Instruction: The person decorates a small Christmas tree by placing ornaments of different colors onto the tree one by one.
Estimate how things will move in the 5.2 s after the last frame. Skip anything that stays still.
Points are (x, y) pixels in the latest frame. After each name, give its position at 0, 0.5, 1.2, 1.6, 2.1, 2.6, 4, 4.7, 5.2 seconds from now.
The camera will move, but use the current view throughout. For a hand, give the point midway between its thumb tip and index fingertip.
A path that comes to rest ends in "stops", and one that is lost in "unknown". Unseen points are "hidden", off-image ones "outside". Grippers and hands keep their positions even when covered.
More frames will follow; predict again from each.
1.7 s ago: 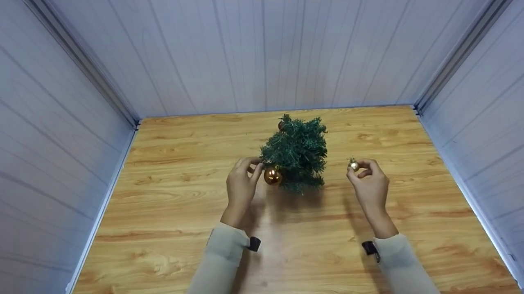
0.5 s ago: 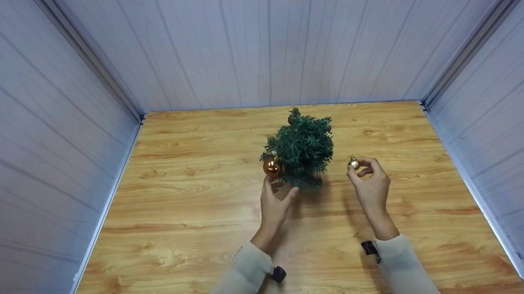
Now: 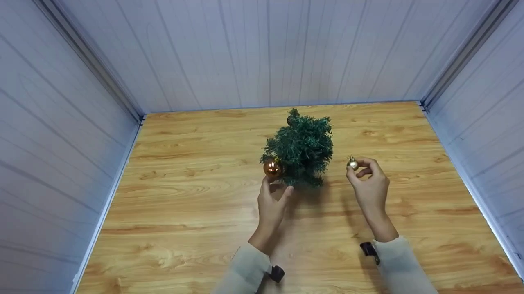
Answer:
small pale gold ball ornament: (352, 165) (348, 167) (343, 170) (337, 171) (330, 173) (324, 174) (306, 187) (305, 188) (300, 193)
shiny orange ball ornament: (273, 167) (267, 160) (264, 154) stops
left hand: (281, 177) (273, 175) (268, 172) (269, 171) (270, 170) (268, 170) (304, 174) (302, 175) (299, 175)
right hand: (349, 163) (345, 166) (340, 168) (334, 168) (329, 170) (321, 172) (303, 185) (302, 187) (297, 190)

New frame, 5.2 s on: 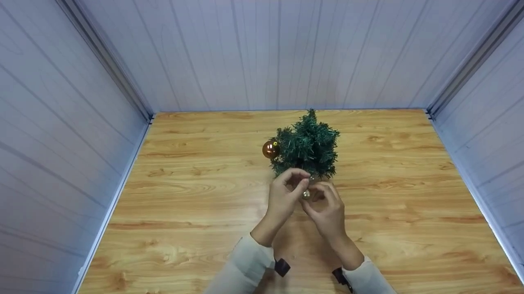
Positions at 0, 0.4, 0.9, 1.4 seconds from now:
small pale gold ball ornament: (306, 194) (309, 198) (303, 193) (309, 179)
left hand: (306, 176) (310, 178) (306, 174) (309, 160)
right hand: (303, 191) (309, 183) (307, 180) (315, 164)

